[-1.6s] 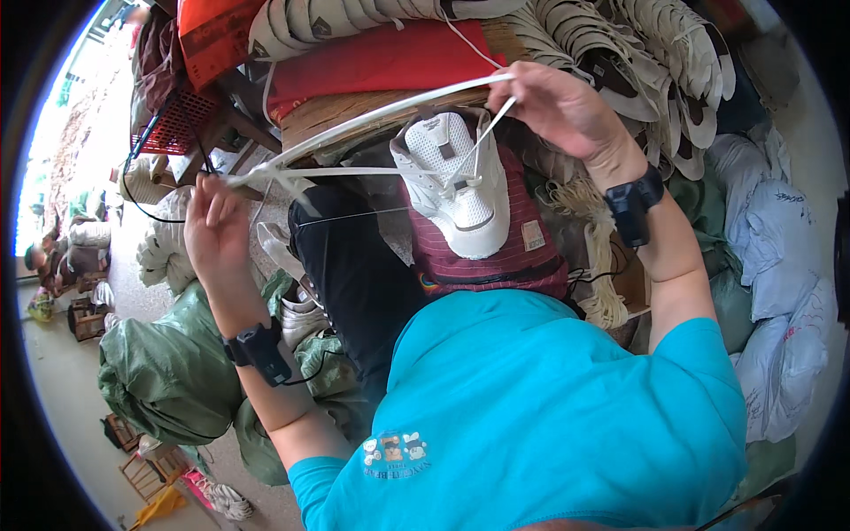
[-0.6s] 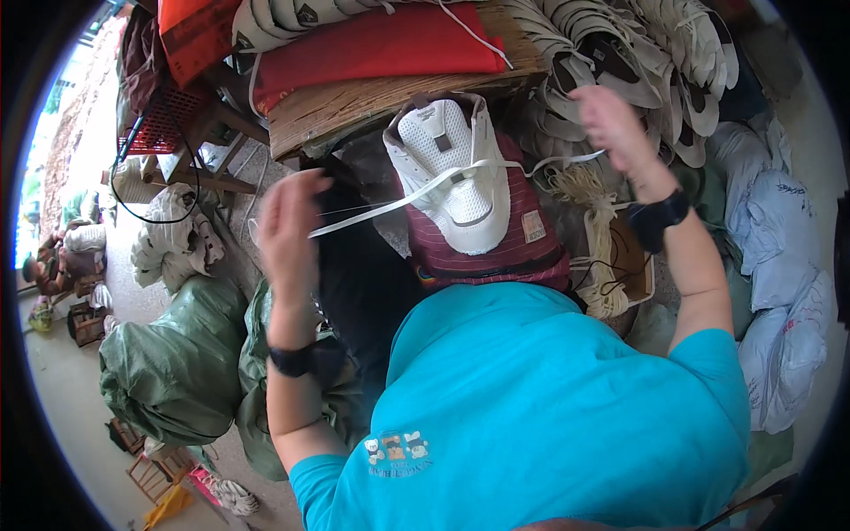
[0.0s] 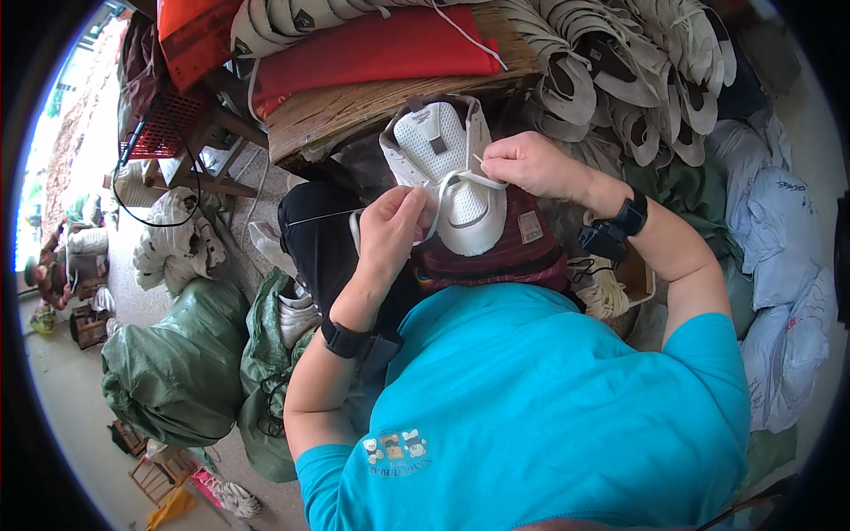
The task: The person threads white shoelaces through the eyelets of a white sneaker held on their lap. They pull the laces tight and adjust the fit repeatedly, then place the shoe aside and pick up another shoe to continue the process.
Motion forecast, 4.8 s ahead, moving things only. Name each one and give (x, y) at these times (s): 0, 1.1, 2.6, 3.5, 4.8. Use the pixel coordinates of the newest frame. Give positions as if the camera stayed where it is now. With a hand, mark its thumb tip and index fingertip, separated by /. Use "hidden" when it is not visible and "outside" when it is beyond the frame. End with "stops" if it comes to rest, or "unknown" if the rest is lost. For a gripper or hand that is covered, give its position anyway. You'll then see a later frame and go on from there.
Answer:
white shoelace: (454, 178) (453, 178) (331, 119) (386, 82) (446, 75)
white sneaker upper: (449, 177) (450, 180) (360, 261) (446, 178) (443, 184)
left hand: (419, 188)/(431, 206) (424, 177)/(413, 177) outside outside outside
right hand: (489, 165)/(501, 178) (469, 164)/(481, 155) unknown

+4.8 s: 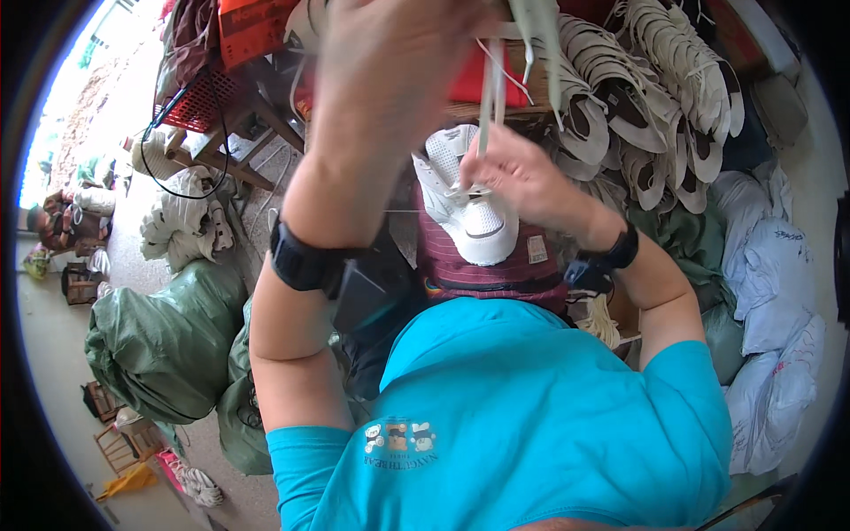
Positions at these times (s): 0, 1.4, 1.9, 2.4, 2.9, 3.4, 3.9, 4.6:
white shoelace: (490, 100) (465, 181) (464, 188) (468, 187) (470, 185) (471, 183) (459, 189) (475, 187)
left hand: outside (403, 178)/(414, 184) (434, 196)/(433, 206) (429, 188)/(435, 165) (442, 180)/(432, 180) (446, 169)/(438, 177) (418, 145)/(429, 160) (453, 173)/(449, 168)
right hand: (473, 168)/(471, 178) (511, 168)/(508, 182) (497, 181)/(508, 182) (510, 174)/(493, 157) (502, 181)/(504, 160) (476, 153)/(480, 155) (487, 152)/(479, 144) (484, 159)/(483, 153)

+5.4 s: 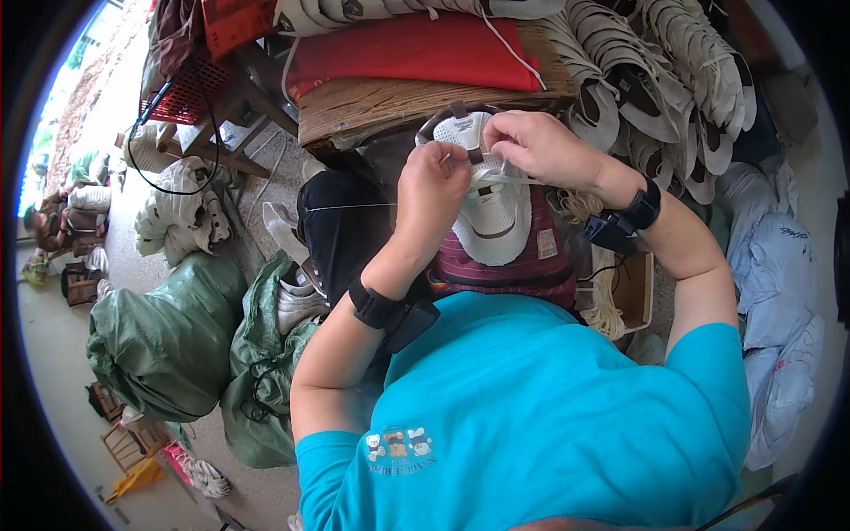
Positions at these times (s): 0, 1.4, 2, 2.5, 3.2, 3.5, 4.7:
white shoelace: (489, 177) (478, 180) (481, 176) (481, 178) (474, 175) (485, 171) (462, 144)
left hand: (464, 167)/(456, 159) (464, 163)/(460, 165) (460, 163)/(454, 155) (460, 163)/(454, 154) (434, 160)/(442, 153) (448, 171)/(449, 158) (458, 163)/(452, 161)
right hand: (499, 149)/(494, 143) (494, 158)/(491, 150) (488, 148)/(485, 131) (487, 152)/(477, 136) (402, 82)/(394, 80) (430, 67)/(425, 63) (496, 163)/(496, 150)

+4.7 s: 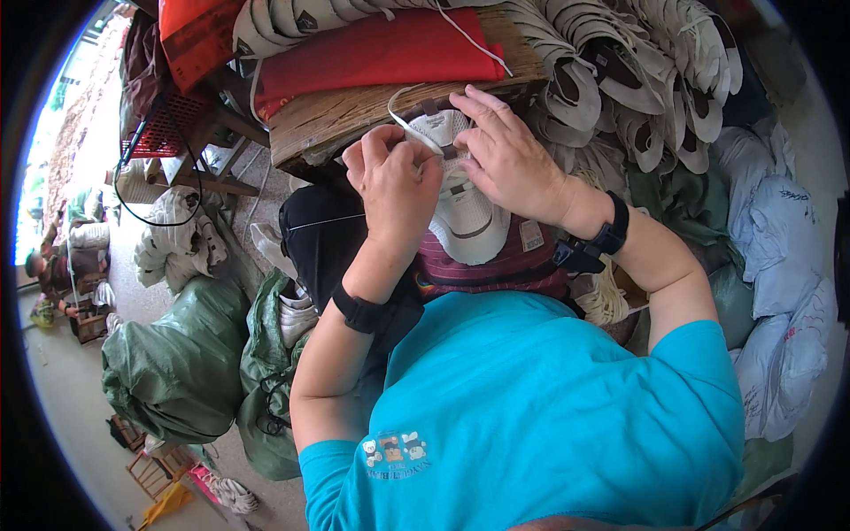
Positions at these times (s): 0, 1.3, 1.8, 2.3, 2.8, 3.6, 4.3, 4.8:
white shoelace: (432, 143) (462, 171) (460, 162) (455, 177) (454, 182) (433, 166) (429, 160) (426, 164)
left hand: (430, 164)/(424, 162) (430, 220)/(422, 213) (398, 173)/(391, 160) (432, 181)/(425, 171) (429, 187)/(413, 187) (265, 178)/(256, 176) (253, 214)/(249, 211) (263, 224)/(263, 223)
right hand: (469, 158)/(466, 146) (568, 66)/(574, 66) (613, 56)/(618, 48) (486, 185)/(493, 172) (487, 178)/(490, 179) (495, 163)/(495, 168) (512, 128)/(512, 120) (483, 109)/(472, 109)

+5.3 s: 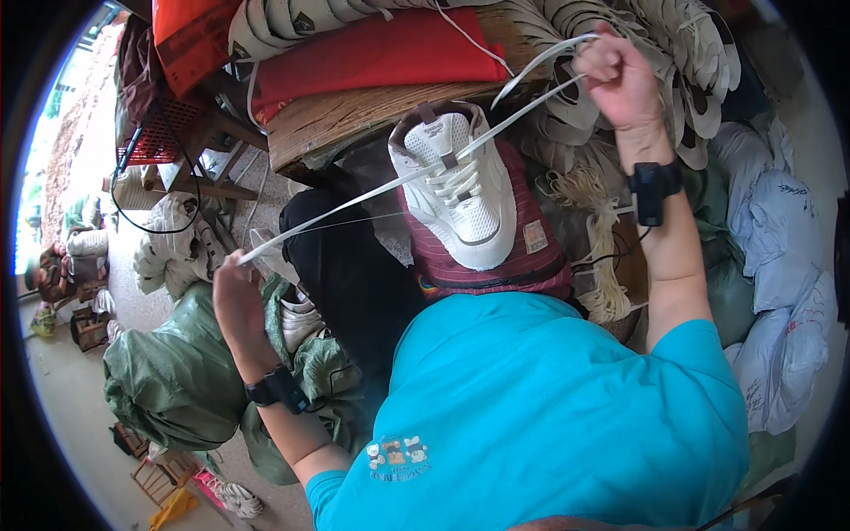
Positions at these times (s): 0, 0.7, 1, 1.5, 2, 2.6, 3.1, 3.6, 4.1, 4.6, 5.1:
white shoelace: (441, 165) (441, 166) (448, 167) (449, 172) (452, 177) (451, 175) (447, 173) (450, 163) (467, 160) (473, 157) (469, 165)
left hand: (223, 262)/(232, 261) (322, 177)/(320, 154) (384, 165)/(393, 162) (412, 180)/(412, 192) (421, 175)/(410, 174) (418, 172)/(410, 168) (412, 82)/(434, 93) (384, 141)/(389, 144) (440, 154)/(432, 145) (457, 145)/(460, 134) (463, 151)/(464, 142)
right hand: (606, 36)/(596, 25) (539, 122)/(512, 99) (499, 126)/(486, 114) (494, 146)/(487, 135) (490, 146)/(470, 131) (489, 139)/(472, 120) (496, 167)/(501, 159) (592, 90)/(575, 77) (541, 114)/(533, 93) (499, 153)/(497, 147) (492, 148)/(501, 143)

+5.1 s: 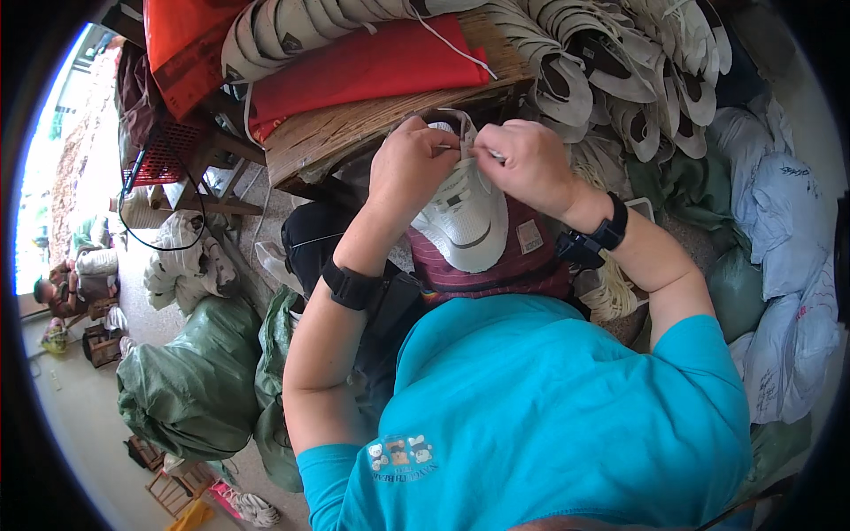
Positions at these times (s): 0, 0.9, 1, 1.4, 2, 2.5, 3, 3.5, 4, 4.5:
white shoelace: (458, 170) (431, 179) (427, 181) (400, 192) (431, 160) (439, 161) (435, 166) (438, 165) (441, 164) (445, 165)
left hand: (452, 157)/(453, 148) (350, 121)/(354, 125) (358, 124)/(362, 129) (342, 134)/(358, 128) (361, 189)/(365, 189) (370, 169)/(373, 163) (381, 182)/(376, 187) (392, 176)/(383, 168) (390, 178)/(388, 162) (405, 132)/(406, 140)
right hand: (479, 152)/(488, 146) (459, 137)/(451, 134) (452, 146)/(442, 143) (405, 159)/(402, 173) (535, 13)/(509, 14) (480, 137)/(485, 142) (469, 139)/(477, 137) (473, 140)/(466, 122) (457, 141)/(469, 138) (436, 123)/(443, 123)

